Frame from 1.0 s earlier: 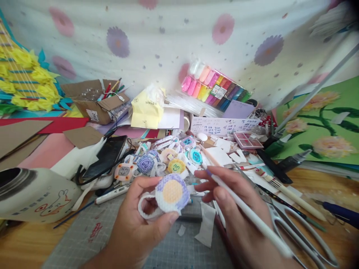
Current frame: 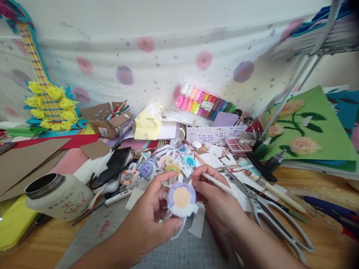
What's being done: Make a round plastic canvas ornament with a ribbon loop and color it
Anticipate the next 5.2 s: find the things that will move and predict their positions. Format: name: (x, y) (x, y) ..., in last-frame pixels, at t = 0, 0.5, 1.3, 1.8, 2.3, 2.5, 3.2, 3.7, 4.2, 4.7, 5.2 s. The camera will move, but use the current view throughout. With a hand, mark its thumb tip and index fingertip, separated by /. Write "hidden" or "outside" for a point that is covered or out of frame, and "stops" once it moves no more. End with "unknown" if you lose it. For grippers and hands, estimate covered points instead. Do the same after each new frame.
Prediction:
round purple and peach ornament with white loop: (181, 199) (173, 190) (168, 189) stops
white marker with purple band: (218, 184) (212, 192) (201, 206) (194, 205) (203, 199) (206, 201) (198, 210) (205, 203) (200, 205) (207, 201) (210, 196)
left hand: (184, 221)/(178, 177) (177, 203)/(172, 178) (173, 199)/(167, 179) (172, 199)/(166, 179) (171, 199)/(166, 179) (171, 199)/(166, 179) (170, 198)/(164, 177) (170, 199)/(164, 178) (171, 198)/(163, 178) (171, 199)/(164, 179) (172, 201)/(163, 179)

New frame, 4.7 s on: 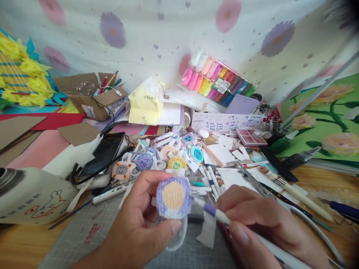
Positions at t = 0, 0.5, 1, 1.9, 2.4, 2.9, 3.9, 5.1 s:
round purple and peach ornament with white loop: (173, 197) (174, 198) (175, 200) (177, 202) (175, 200) (173, 197) (174, 200) (189, 212)
white marker with purple band: (255, 239) (260, 233) (261, 241) (236, 261) hidden hidden (256, 254) (245, 194)
left hand: (182, 215)/(170, 183) (183, 218)/(169, 183) (183, 220)/(171, 185) (182, 218)/(174, 187) (182, 215)/(173, 185) (179, 215)/(170, 182) (183, 216)/(171, 184) (193, 251)/(186, 179)
right hand: (230, 225)/(230, 231) (234, 222)/(234, 229) (231, 227)/(232, 237) (223, 243)/(224, 255) unknown

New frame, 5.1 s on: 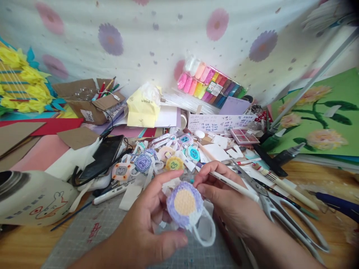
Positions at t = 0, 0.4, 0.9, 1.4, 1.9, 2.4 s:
round purple and peach ornament with white loop: (185, 204) (184, 210) (179, 203) (178, 201) stops
white marker with purple band: (233, 185) (251, 179) (259, 210) (256, 210) (256, 214) (258, 211)
left hand: (188, 237)/(182, 176) (181, 236)/(187, 190) (184, 224)/(176, 183) (183, 221)/(177, 185) (183, 219)/(175, 185) (184, 219)/(174, 185)
right hand: (197, 188)/(203, 178) (224, 168)/(213, 157) (223, 206)/(228, 211) (222, 204)/(226, 214) (220, 205)/(220, 213) (221, 204)/(224, 214)

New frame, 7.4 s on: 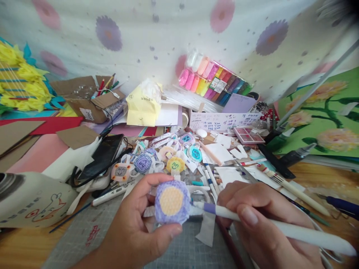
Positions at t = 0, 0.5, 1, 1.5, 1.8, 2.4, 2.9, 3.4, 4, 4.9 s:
round purple and peach ornament with white loop: (172, 202) (174, 207) (175, 210) (176, 210) (174, 208) (172, 204) (171, 201) (172, 201) (172, 201) (174, 196)
white marker with purple band: (268, 226) (267, 218) (270, 218) (275, 219) (278, 222) (277, 228) (272, 247) (265, 253) (255, 256) (256, 250)
left hand: (182, 219)/(169, 183) (182, 225)/(171, 186) (182, 227)/(172, 188) (183, 230)/(173, 189) (181, 228)/(171, 188) (181, 223)/(169, 183) (181, 219)/(169, 182) (182, 219)/(170, 183) (184, 218)/(169, 182) (181, 215)/(168, 177)
right hand: (244, 213)/(235, 230) (242, 204)/(239, 222) (245, 202)/(242, 221) (245, 198)/(241, 216) (249, 204)/(245, 223) (246, 207)/(240, 228) (245, 225)/(240, 246) (240, 238)/(231, 250) (250, 247)/(236, 255) (236, 236)/(226, 241)

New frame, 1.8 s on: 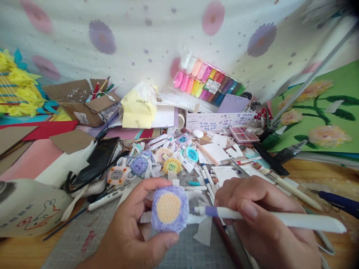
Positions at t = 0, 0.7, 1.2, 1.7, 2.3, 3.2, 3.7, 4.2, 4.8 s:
round purple and peach ornament with white loop: (169, 209) (168, 205) (167, 202) (167, 203) (167, 202) (169, 197) (169, 198) (169, 198) (176, 208)
white marker with purple band: (266, 218) (265, 224) (260, 243) (253, 248) (243, 252) (245, 246) (249, 254) (227, 252) (259, 231)
left hand: (176, 229)/(167, 189) (176, 224)/(164, 185) (177, 220)/(165, 183) (177, 220)/(165, 184) (179, 218)/(164, 184) (177, 216)/(164, 178) (174, 214)/(165, 182) (172, 212)/(165, 182) (178, 222)/(171, 191)
right hand: (240, 201)/(236, 220) (236, 205)/(232, 226) (235, 223)/(231, 243) (230, 235)/(221, 247) (239, 243)/(226, 252) (228, 234)/(217, 239) (221, 235)/(210, 243) (220, 246)/(208, 252) (229, 214)/(223, 223)

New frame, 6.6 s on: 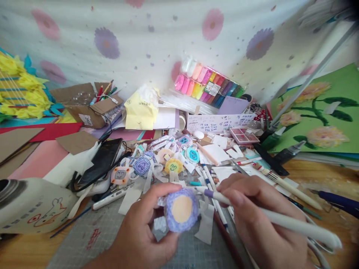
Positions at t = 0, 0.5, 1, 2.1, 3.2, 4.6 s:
round purple and peach ornament with white loop: (182, 210) (180, 206) (177, 199) (206, 215) (192, 249) (191, 255)
white marker with purple band: (264, 214) (270, 220) (230, 188) (229, 185) outside outside
left hand: (177, 223)/(180, 193) (183, 220)/(177, 188) (180, 213)/(171, 183) (190, 204)/(189, 201) (196, 232)/(184, 236) (194, 236)/(179, 242)
right hand: (230, 200)/(225, 210) (237, 198)/(241, 224) (204, 176)/(198, 170) (199, 186)/(202, 178) (267, 266)/(242, 255) outside

